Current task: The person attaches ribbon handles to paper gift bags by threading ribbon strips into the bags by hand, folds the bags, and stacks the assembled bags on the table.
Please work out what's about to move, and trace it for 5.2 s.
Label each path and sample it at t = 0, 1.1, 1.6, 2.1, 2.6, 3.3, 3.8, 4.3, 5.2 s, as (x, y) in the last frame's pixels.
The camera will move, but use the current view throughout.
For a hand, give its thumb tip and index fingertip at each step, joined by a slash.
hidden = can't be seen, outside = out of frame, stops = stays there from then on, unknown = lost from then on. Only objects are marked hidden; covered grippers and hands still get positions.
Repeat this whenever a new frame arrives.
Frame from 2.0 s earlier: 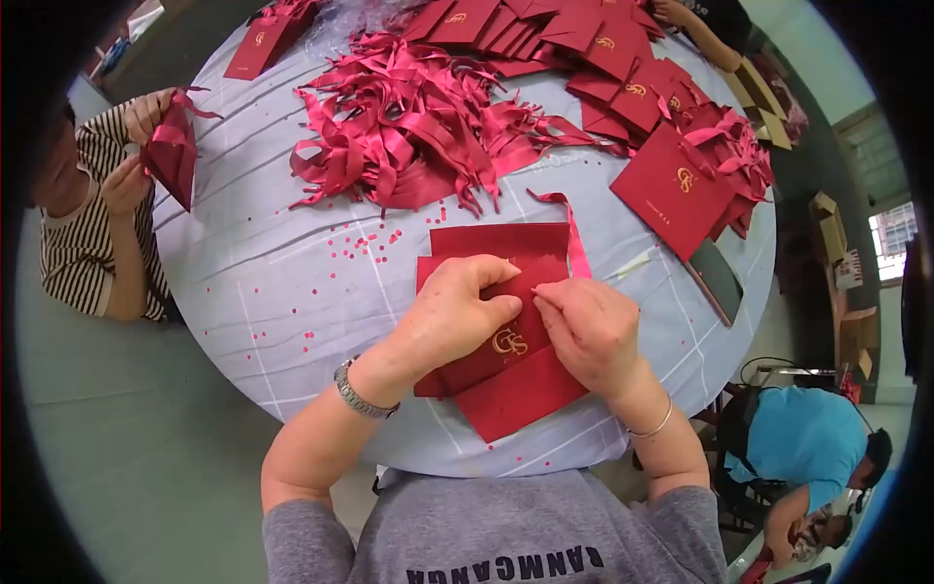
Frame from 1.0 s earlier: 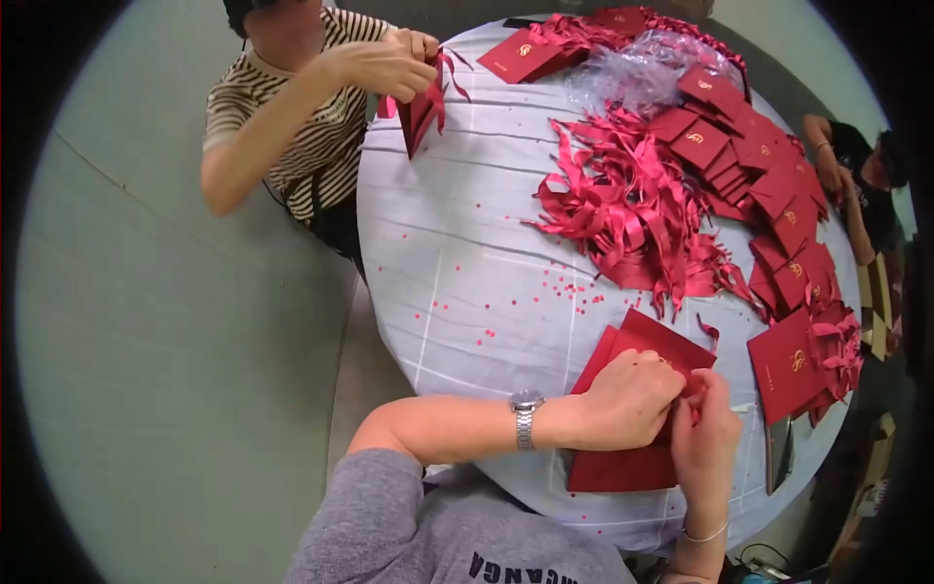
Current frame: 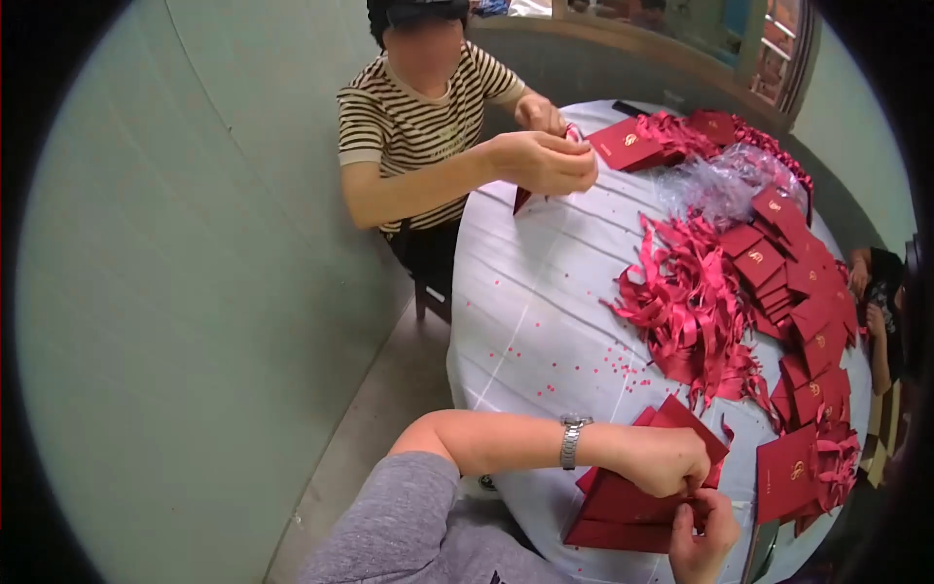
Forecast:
red paper gift bag with gold logo: (632, 504) (631, 526) (657, 492) (653, 497) (667, 487) (662, 485) (659, 485) (668, 480) (647, 501)
pink satin ribbon strip: (717, 467) (693, 512) (719, 506) (724, 519) (715, 505) (704, 468) (704, 467) (709, 464) (683, 456)
left hand: (670, 497)/(679, 496) (628, 504)/(637, 488) (662, 443)/(662, 436) (660, 446)/(661, 436) (647, 456)/(651, 446) (640, 472)/(647, 467) (640, 472)/(650, 466) (638, 473)/(651, 464) (635, 477)/(640, 479)
right hand: (680, 506)/(694, 491) (676, 512)/(691, 497) (723, 548)/(741, 523) outside/(741, 576) (700, 561)/(708, 549) (655, 480)/(661, 484) (660, 476)/(661, 479) (655, 480)/(660, 484) (642, 496)/(648, 502)

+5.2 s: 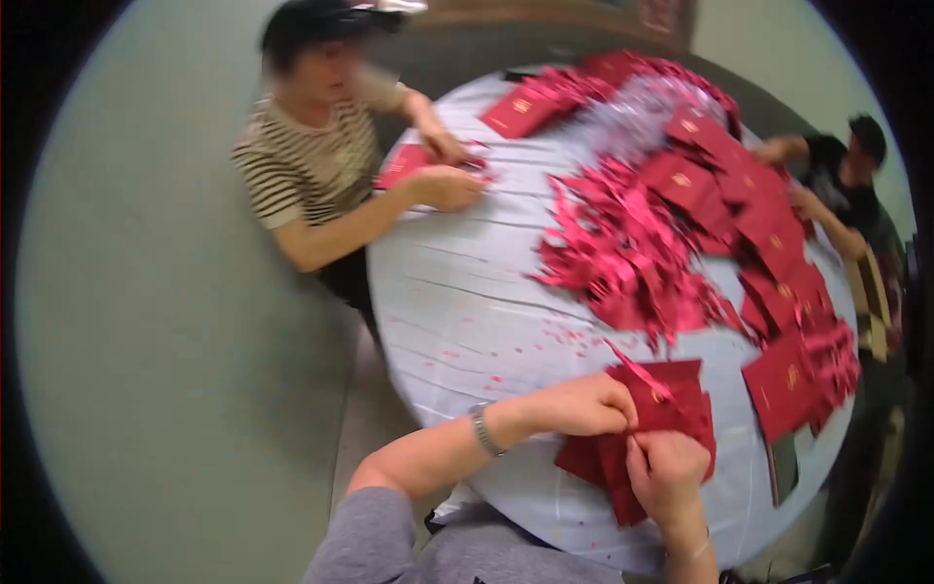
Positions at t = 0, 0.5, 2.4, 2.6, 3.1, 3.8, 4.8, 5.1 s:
red paper gift bag with gold logo: (638, 447) (661, 421) (634, 431) (640, 432) (703, 460) (660, 484) stops
pink satin ribbon strip: (660, 391) (626, 371) (604, 405) (612, 391) (640, 377) (654, 431) (653, 388) (653, 388)
pink satin ribbon strip: hidden hidden hidden hidden hidden hidden (689, 377) (699, 444)
left hand: (617, 426)/(625, 426) (599, 412)/(609, 409) (592, 342)/(585, 335) (603, 418)/(599, 404) (590, 439)/(593, 407) (640, 445)/(652, 437) (687, 300)/(689, 301) (729, 368)/(731, 360)
right hand: (630, 443)/(639, 447) (621, 456)/(640, 424) (623, 488)/(677, 435) (624, 488)/(680, 435) (707, 527)/(732, 503) (713, 386)/(715, 363) (706, 472)/(697, 463) (745, 404)/(741, 388)

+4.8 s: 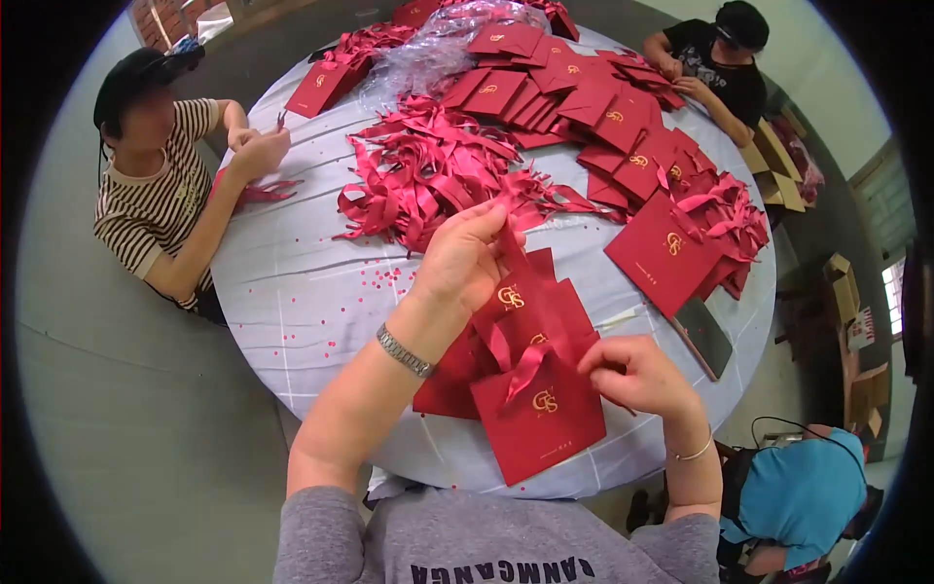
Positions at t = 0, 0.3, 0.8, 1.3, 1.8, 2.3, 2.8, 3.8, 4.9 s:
red paper gift bag with gold logo: (540, 412) (540, 412) (544, 418) (533, 417) (529, 421) (530, 406) (520, 409) (524, 408) (527, 406)
pink satin ribbon strip: (528, 285) (558, 353) (601, 418) (565, 378) (568, 381) (597, 380) (568, 384) (560, 375) (566, 367)
left hand: (497, 207)/(501, 207) (560, 261)/(562, 251) (545, 362)/(552, 333) (524, 346)/(540, 331) (537, 374)/(536, 353) (524, 366)/(525, 353) (516, 361)/(522, 356) (512, 367)/(521, 359) (514, 365)/(525, 350)
right hand: (595, 378)/(581, 372) (602, 294)/(593, 278) (678, 308)/(673, 290) (563, 423)/(565, 415) (562, 421)/(562, 412) (613, 382)/(611, 375) (550, 369)/(556, 371) (544, 363)/(550, 362) (545, 354)/(552, 354)

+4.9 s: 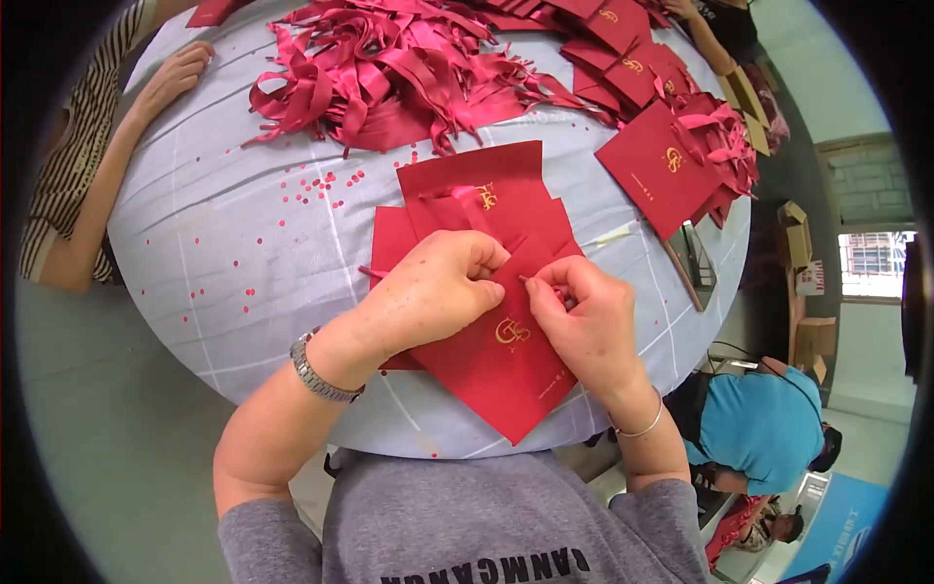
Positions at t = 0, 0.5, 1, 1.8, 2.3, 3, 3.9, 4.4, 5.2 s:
pink satin ribbon strip: (560, 293) (553, 293) (553, 287) (606, 382) (596, 369) (590, 361) (530, 281) (533, 274) (600, 323)
left hand: (494, 292)/(504, 271) (490, 291)/(506, 271) (492, 292)/(497, 263) (514, 276)/(523, 253) (510, 268)/(524, 254) (467, 245)/(466, 240) (407, 325)/(400, 301) (429, 328)/(420, 307) (423, 309)/(405, 296)
right hand: (534, 277)/(542, 277) (523, 285)/(532, 283) (525, 273)/(534, 272) (531, 261)/(540, 259) (525, 266)/(531, 240) (526, 286)/(536, 262) (512, 285)/(519, 255) (529, 288)/(529, 239) (642, 405)/(645, 361)

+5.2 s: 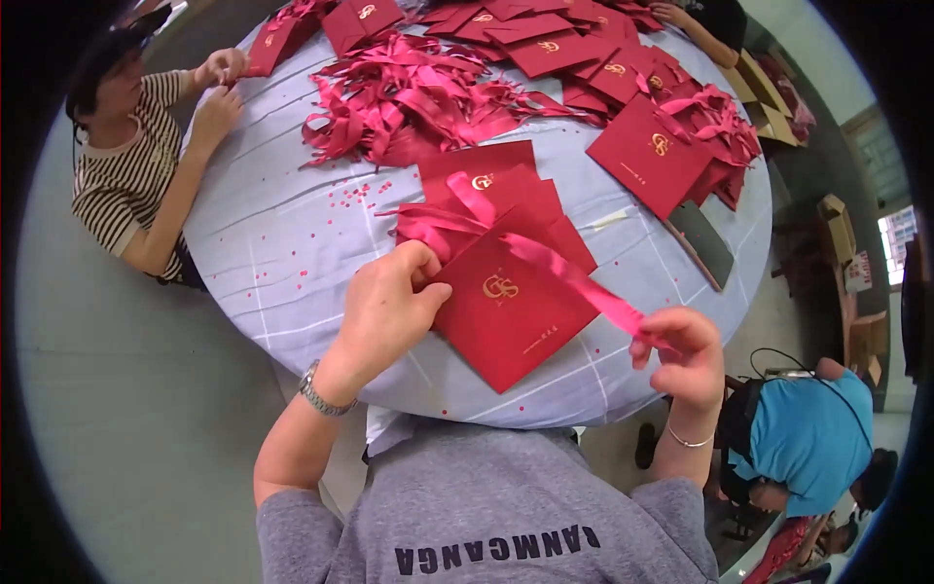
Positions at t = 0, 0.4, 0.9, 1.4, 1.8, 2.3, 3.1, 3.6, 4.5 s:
red paper gift bag with gold logo: (508, 304) (505, 312) (494, 322) (487, 327) (485, 328) (509, 312) (517, 306) (506, 302) (510, 300)
pink satin ribbon strip: (584, 285) (579, 298) (523, 274) (519, 276) (513, 273) (527, 260) (513, 295) (515, 286) (473, 283)
left hand: (436, 288)/(421, 277) (437, 285)/(436, 266) (441, 304)/(448, 296) (443, 308)/(453, 302) (445, 308)/(453, 305) (451, 300)/(461, 292) (439, 315)/(437, 314) (426, 306)/(426, 303) (347, 288)/(339, 264)
right hand: (638, 365)/(632, 317) (655, 366)/(640, 340) (478, 321)/(482, 315) (476, 324)/(493, 328) (473, 323)/(497, 329) (478, 311)/(495, 318) (518, 386)/(513, 368) (528, 355)/(526, 342) (536, 335)/(550, 260)

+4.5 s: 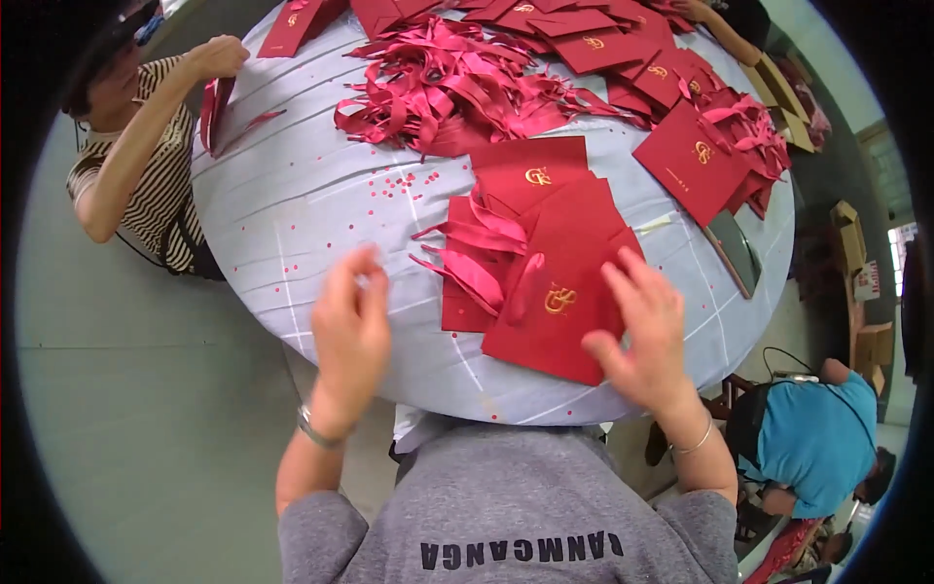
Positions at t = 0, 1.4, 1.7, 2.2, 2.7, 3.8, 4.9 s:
red paper gift bag with gold logo: (562, 302) (698, 169) (681, 169) (695, 175) stops
pink satin ribbon strip: (525, 283) (729, 142) (705, 136) (721, 144) stops
left hand: (390, 285)/(382, 259) (504, 283)/(508, 245) (512, 283)/(513, 240) (513, 274)/(514, 234) (513, 275)/(513, 236) (516, 275)/(516, 234) (520, 287)/(511, 249)
right hand: (585, 338)/(605, 264) (730, 185)/(743, 181) (700, 175)/(732, 168) (721, 174)/(751, 170) (719, 174)/(748, 168) (720, 175)/(750, 168) (649, 201)/(649, 177)

